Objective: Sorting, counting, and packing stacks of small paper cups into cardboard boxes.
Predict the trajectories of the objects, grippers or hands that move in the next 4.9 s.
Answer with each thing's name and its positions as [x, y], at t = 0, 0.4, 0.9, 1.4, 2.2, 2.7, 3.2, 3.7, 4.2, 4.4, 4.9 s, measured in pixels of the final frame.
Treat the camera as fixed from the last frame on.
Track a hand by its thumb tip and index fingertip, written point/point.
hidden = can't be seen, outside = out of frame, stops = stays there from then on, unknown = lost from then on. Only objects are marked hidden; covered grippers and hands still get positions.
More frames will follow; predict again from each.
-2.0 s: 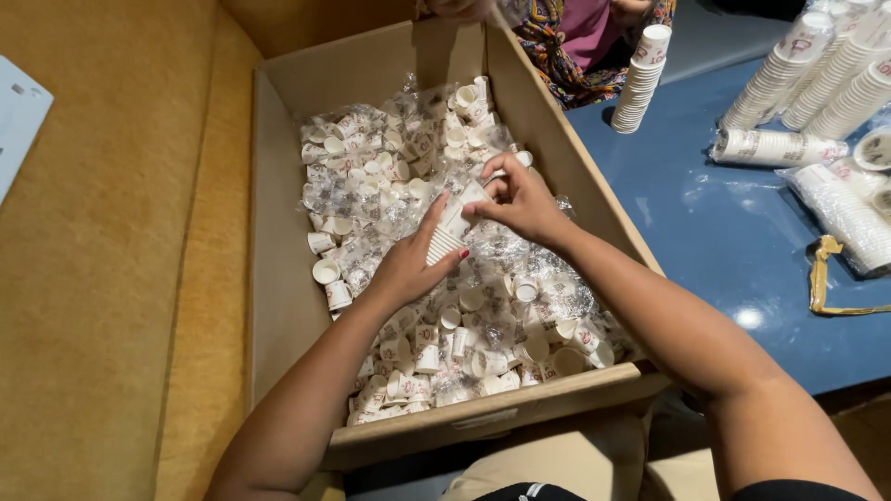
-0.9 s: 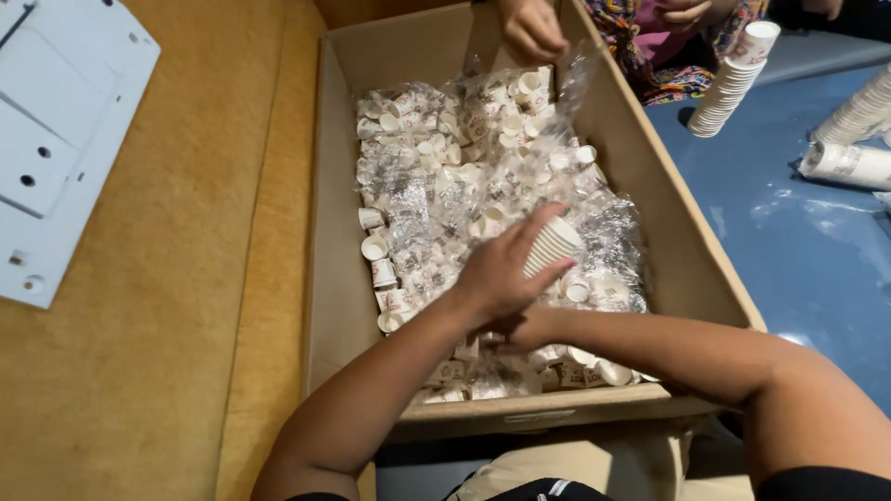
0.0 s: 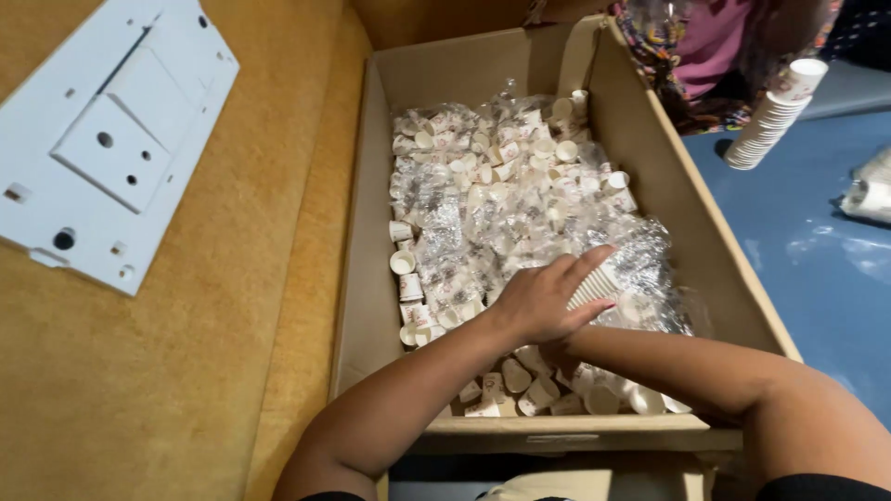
tall stack of white paper cups: [585, 288] [536, 265] [543, 284] [556, 290] [556, 298] [561, 297] [533, 260] [537, 266] [544, 282] [542, 264] [559, 252]
left hand: [609, 307]/[612, 244] [561, 281]/[548, 234] [557, 306]/[552, 257] [575, 310]/[579, 262] [573, 317]/[583, 270] [577, 319]/[585, 273] [549, 275]/[542, 227] [550, 291]/[565, 225] [553, 307]/[561, 241] [558, 289]/[558, 226] [574, 265]/[564, 213]
right hand: [523, 338]/[515, 336] [595, 314]/[579, 292] [580, 262]/[570, 233] [591, 398]/[558, 361] [565, 347]/[544, 329] [575, 389]/[544, 362] [560, 269]/[566, 261] [570, 260]/[573, 253] [568, 252]/[546, 261] [581, 256]/[539, 237] [592, 414]/[550, 385]

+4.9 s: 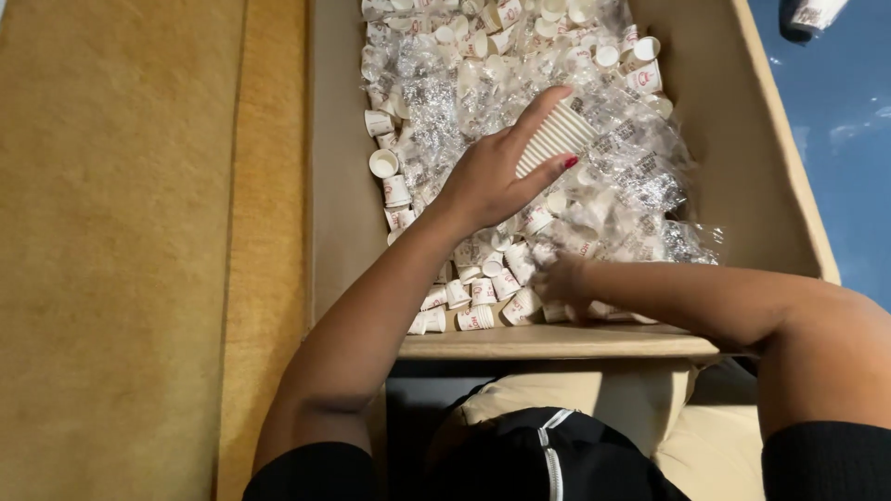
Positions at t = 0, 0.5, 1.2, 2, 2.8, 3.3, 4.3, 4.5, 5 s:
tall stack of white paper cups: [548, 142] [535, 136] [537, 139] [543, 150] [530, 125] [534, 140] [541, 170] [542, 157] [545, 146]
left hand: [566, 157]/[558, 88] [552, 154]/[543, 83] [554, 158]/[554, 84] [542, 192]/[559, 108] [554, 137]/[539, 56] [549, 166]/[547, 89] [543, 204]/[571, 114] [540, 201]/[575, 123] [547, 177]/[562, 91]
right hand: [579, 320]/[539, 291] [604, 230]/[592, 192] [565, 196]/[560, 164] [584, 111]/[590, 78] [578, 266]/[563, 247] [581, 206]/[583, 204] [573, 148]/[566, 136] [566, 151]/[556, 128] [601, 190]/[619, 179]

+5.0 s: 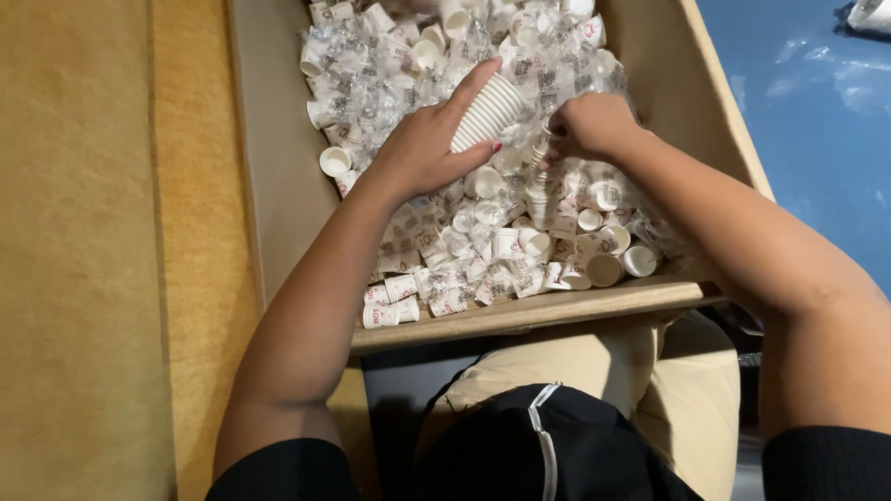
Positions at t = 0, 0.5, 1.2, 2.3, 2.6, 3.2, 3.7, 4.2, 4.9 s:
left hand: [490, 149]/[491, 58] [493, 156]/[490, 59] [511, 156]/[517, 48] [491, 146]/[493, 44] [490, 145]/[488, 45] [488, 148]/[488, 49] [489, 147]/[487, 52] [486, 154]/[486, 58] [491, 148]/[476, 51]
right hand: [553, 155]/[570, 142] [544, 49]/[542, 68] [502, 206]/[490, 191] [510, 152]/[517, 146] [519, 152]/[522, 142] [528, 143]/[515, 111] [549, 163]/[521, 129] [513, 245]/[490, 227] [465, 209]/[462, 206]

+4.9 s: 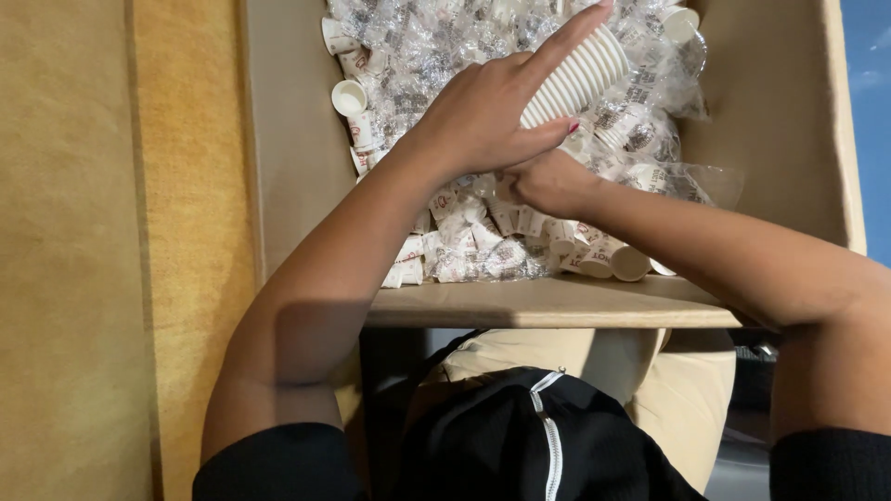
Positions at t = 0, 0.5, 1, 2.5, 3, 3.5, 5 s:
tall stack of white paper cups: [568, 81] [569, 89] [583, 85] outside outside outside outside
clear plastic sleeve: hidden hidden hidden [755, 164] outside outside outside
left hand: [574, 130]/[596, 7] [565, 134]/[604, 20] [592, 145]/[635, 12] [774, 146]/[804, 114] outside outside outside
right hand: [511, 188]/[507, 183] [610, 106]/[648, 83] [610, 98]/[622, 68] outside outside outside outside

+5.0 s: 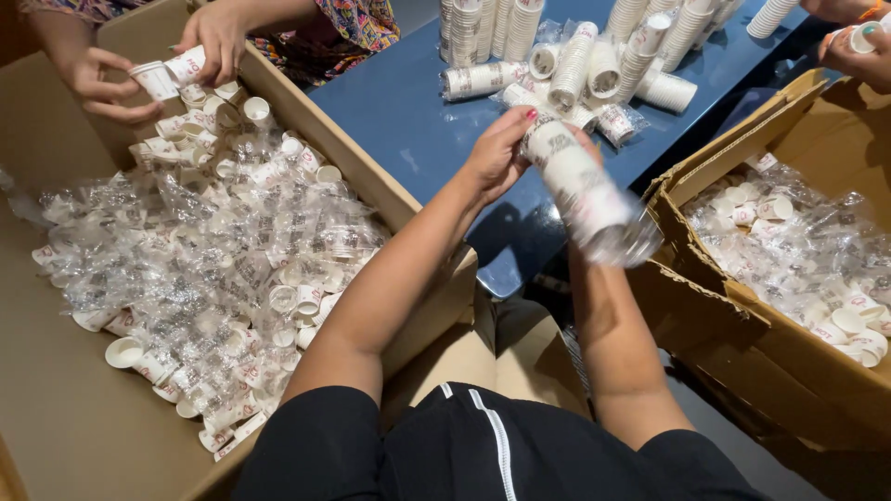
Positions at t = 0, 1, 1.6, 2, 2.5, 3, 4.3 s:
tall stack of white paper cups: [578, 184] [510, 230] [545, 235] [537, 230] [575, 71] [589, 74] hidden
clear plastic sleeve: [588, 199] [509, 236] [542, 245] [537, 230] [574, 68] [590, 75] hidden
left hand: [522, 111]/[536, 109] [554, 150]/[534, 140] [577, 209]/[569, 165] [549, 172]/[556, 181] [464, 197]/[477, 194] [301, 306]/[270, 258] [54, 338]/outside
right hand: [547, 135]/[546, 131] [536, 183]/[554, 173] [597, 165]/[604, 135] [594, 182]/[572, 162] [556, 124]/[597, 92] [573, 73]/[614, 30] [280, 291]/[222, 264]

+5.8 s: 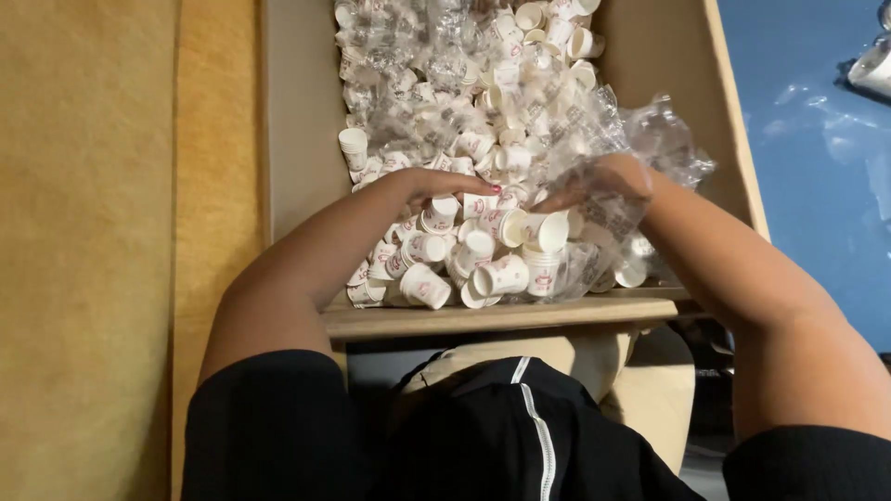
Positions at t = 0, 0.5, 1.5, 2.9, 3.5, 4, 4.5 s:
short stack of white paper cups: hidden hidden [488, 173] [473, 180] [538, 160] [580, 205] [541, 158]
left hand: [494, 191]/[489, 194] [483, 252]/[497, 200] [472, 211]/[470, 158] [457, 208]/[457, 158] [555, 180]/[540, 127] [599, 220]/[597, 177] [577, 179]/[561, 117]
right hand: [553, 203]/[545, 181] [550, 274]/[524, 246] [510, 184]/[499, 181] [598, 131]/[586, 125] [556, 158]/[539, 119] [573, 227]/[558, 219] [589, 148]/[608, 108]

